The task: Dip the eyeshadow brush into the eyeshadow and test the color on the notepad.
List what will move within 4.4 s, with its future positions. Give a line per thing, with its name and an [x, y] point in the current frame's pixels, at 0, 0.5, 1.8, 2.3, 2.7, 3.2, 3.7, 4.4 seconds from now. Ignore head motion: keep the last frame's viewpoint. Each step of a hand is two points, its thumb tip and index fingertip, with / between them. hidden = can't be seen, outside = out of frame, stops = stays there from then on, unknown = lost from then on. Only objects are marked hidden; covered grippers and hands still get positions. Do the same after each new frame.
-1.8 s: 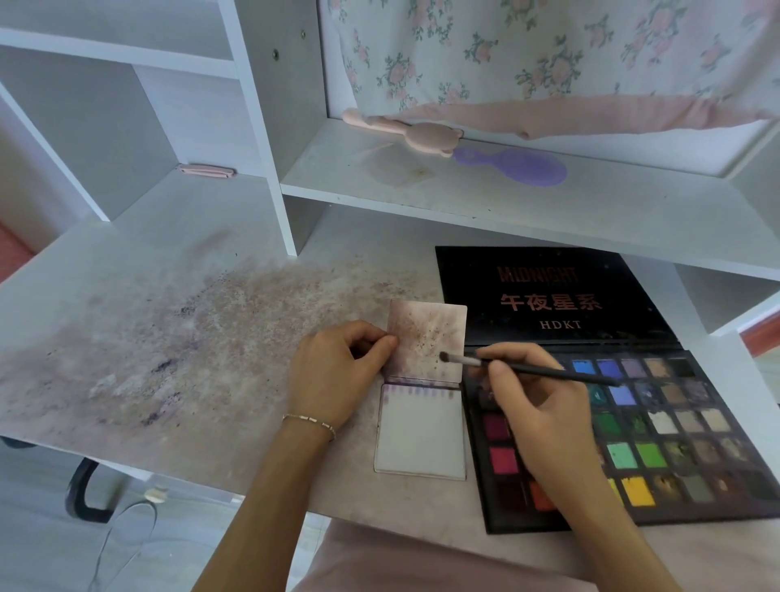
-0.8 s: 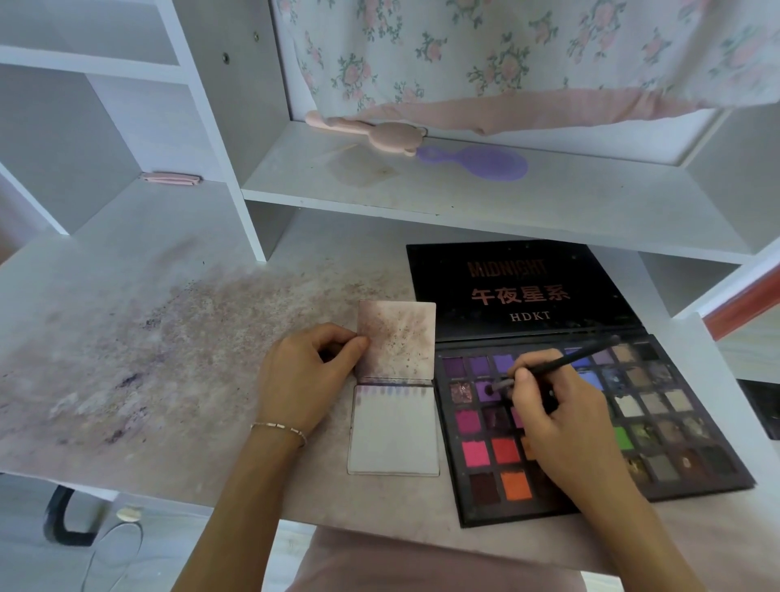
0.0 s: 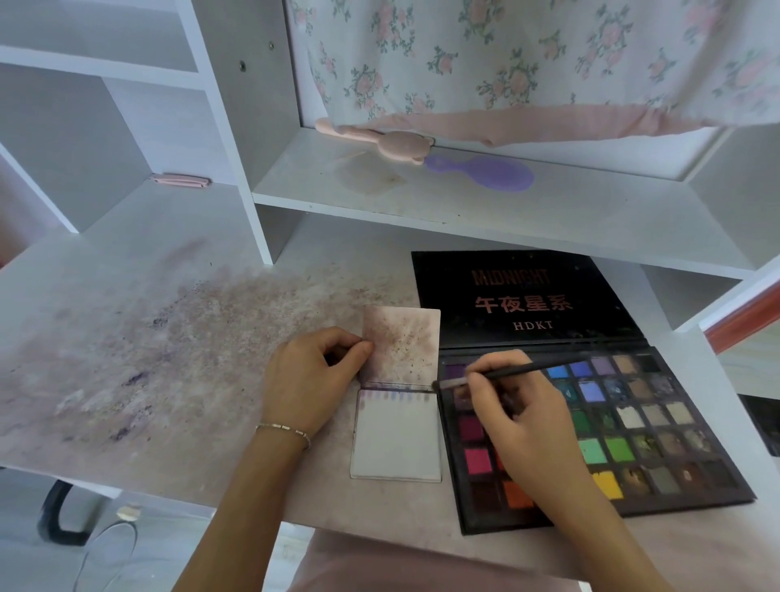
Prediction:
black eyeshadow brush: [509, 370] [438, 392] [430, 395] [430, 395] [458, 378] [608, 369] [594, 374] [586, 377]
right hand: [462, 374]/[461, 376] [394, 397]/[397, 401] [391, 401]/[391, 405] [391, 399]/[392, 403] [416, 378]/[409, 375] [562, 361]/[545, 370] [547, 374]/[538, 383] [540, 376]/[534, 392]

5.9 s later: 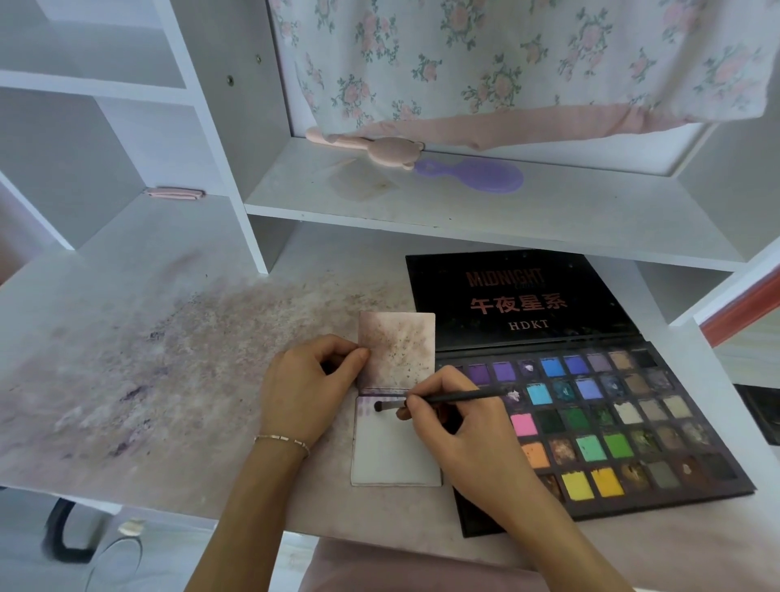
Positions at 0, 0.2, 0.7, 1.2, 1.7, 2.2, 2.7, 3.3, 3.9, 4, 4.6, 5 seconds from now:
black eyeshadow brush: [441, 398] [439, 399] [436, 397] [436, 400] [436, 398] [435, 399] [540, 377] [640, 382] [621, 395] [622, 392] [617, 390] [612, 390]
right hand: [403, 399]/[404, 407] [402, 401]/[406, 409] [401, 402]/[402, 410] [402, 403]/[403, 411] [402, 401]/[403, 407] [399, 401]/[403, 407] [496, 368]/[482, 363] [574, 376]/[570, 377] [563, 388]/[568, 399] [563, 385]/[570, 395] [562, 382]/[567, 394] [554, 380]/[557, 384]

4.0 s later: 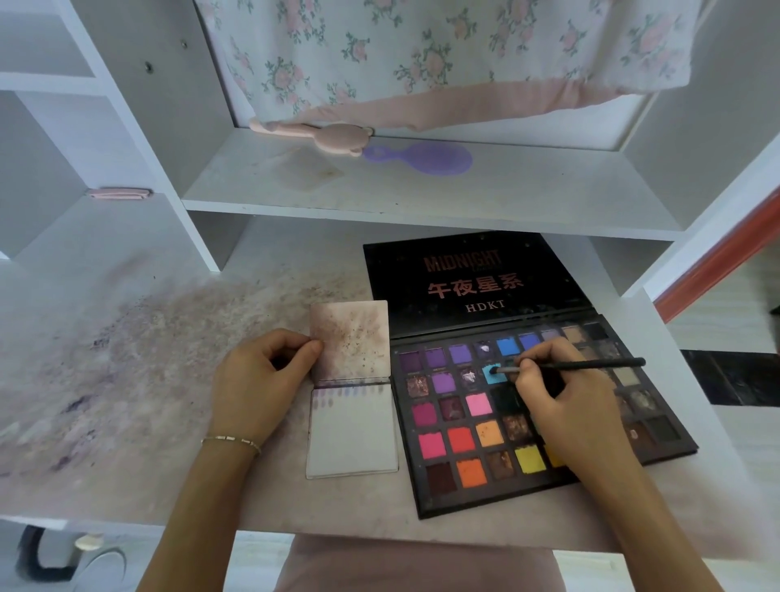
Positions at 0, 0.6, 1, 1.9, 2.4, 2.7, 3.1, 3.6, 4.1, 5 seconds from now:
black eyeshadow brush: [568, 365] [564, 363] [557, 363] [398, 377] [395, 379] [396, 381] [395, 379] [395, 381] [406, 371] [605, 346]
right hand: [515, 362]/[518, 372] [514, 360]/[516, 371] [505, 359]/[505, 362] [362, 383]/[362, 386] [360, 387]/[362, 388] [361, 388]/[363, 391] [362, 386]/[362, 388] [361, 391]/[361, 393] [371, 372]/[364, 376] [559, 340]/[547, 349]

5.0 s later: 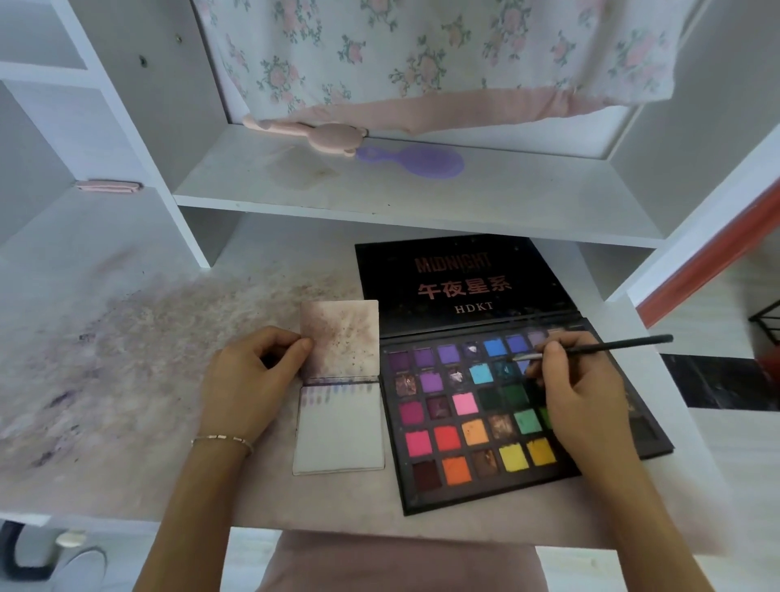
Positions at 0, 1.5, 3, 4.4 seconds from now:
black eyeshadow brush: [587, 349] [569, 353] [393, 384] [391, 383]
right hand: [544, 342]/[533, 351] [521, 350]/[518, 352] [356, 388]/[356, 394] [356, 385]/[356, 392]

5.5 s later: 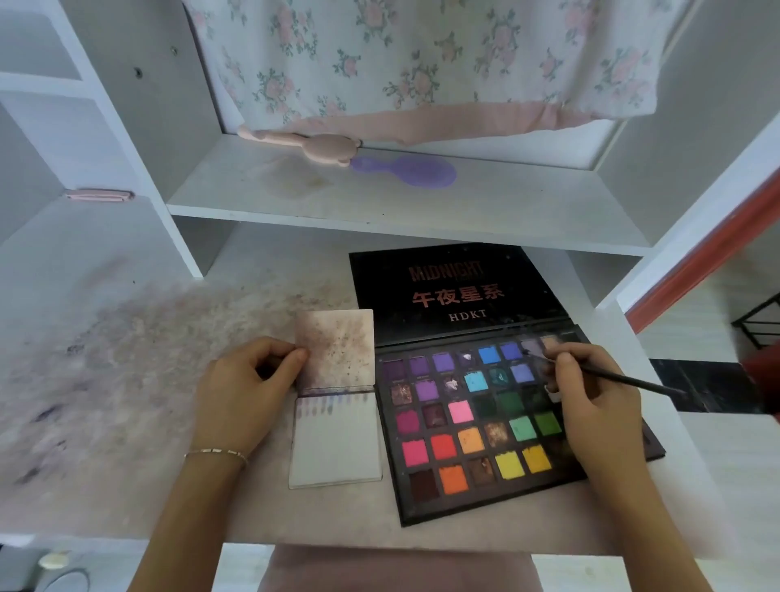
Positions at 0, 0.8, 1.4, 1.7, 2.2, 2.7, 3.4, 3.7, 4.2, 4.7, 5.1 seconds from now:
black eyeshadow brush: [602, 373] [586, 381] [588, 382] [491, 383] [401, 389] [399, 389] [397, 393] [397, 394] [420, 379] [582, 389] [547, 387]
small flip notepad: [336, 393] [336, 393] [336, 392] [339, 392] [338, 392] [338, 392] [337, 392] [337, 393] [338, 392] [335, 388] [332, 377]
left hand: [301, 350]/[304, 358] [302, 351]/[305, 358] [302, 350]/[305, 359] [305, 349]/[308, 358] [304, 349]/[308, 358] [304, 348]/[307, 355] [305, 348]/[307, 358] [305, 348]/[307, 357] [304, 348]/[307, 357] [300, 344]/[304, 350] [299, 331]/[304, 338]
right hand: [556, 355]/[546, 353] [543, 372]/[538, 375] [534, 370]/[535, 370] [445, 379]/[449, 386] [365, 390]/[364, 399] [364, 392]/[362, 399] [364, 396]/[362, 400] [364, 396]/[362, 400] [382, 376]/[376, 381] [536, 373]/[531, 374] [504, 367]/[500, 375]

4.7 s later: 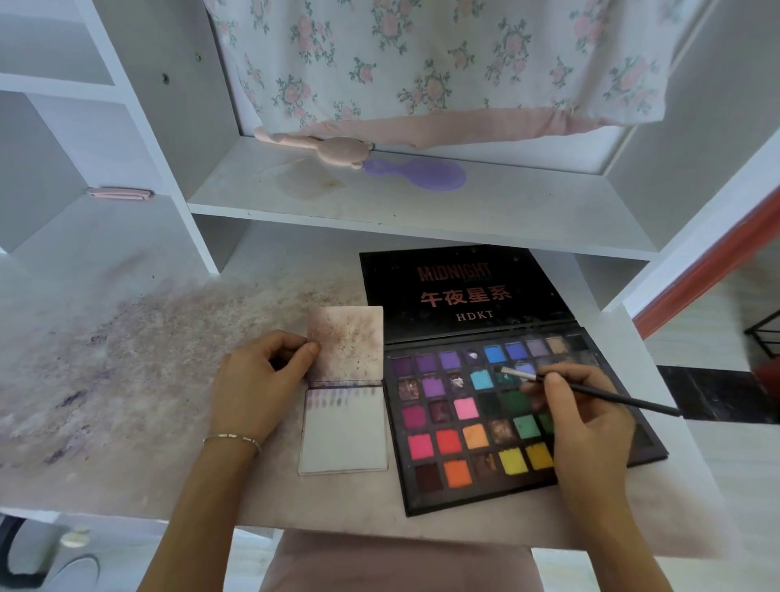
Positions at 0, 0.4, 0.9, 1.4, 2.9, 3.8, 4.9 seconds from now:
black eyeshadow brush: [587, 391] [553, 387] [620, 375] [604, 374] [436, 368] [403, 372] [405, 375]
right hand: [543, 374]/[537, 375] [511, 368]/[507, 375] [583, 360]/[579, 358] [568, 361]/[565, 359] [401, 366]/[399, 374] [372, 373]/[373, 379] [373, 375]/[375, 383]

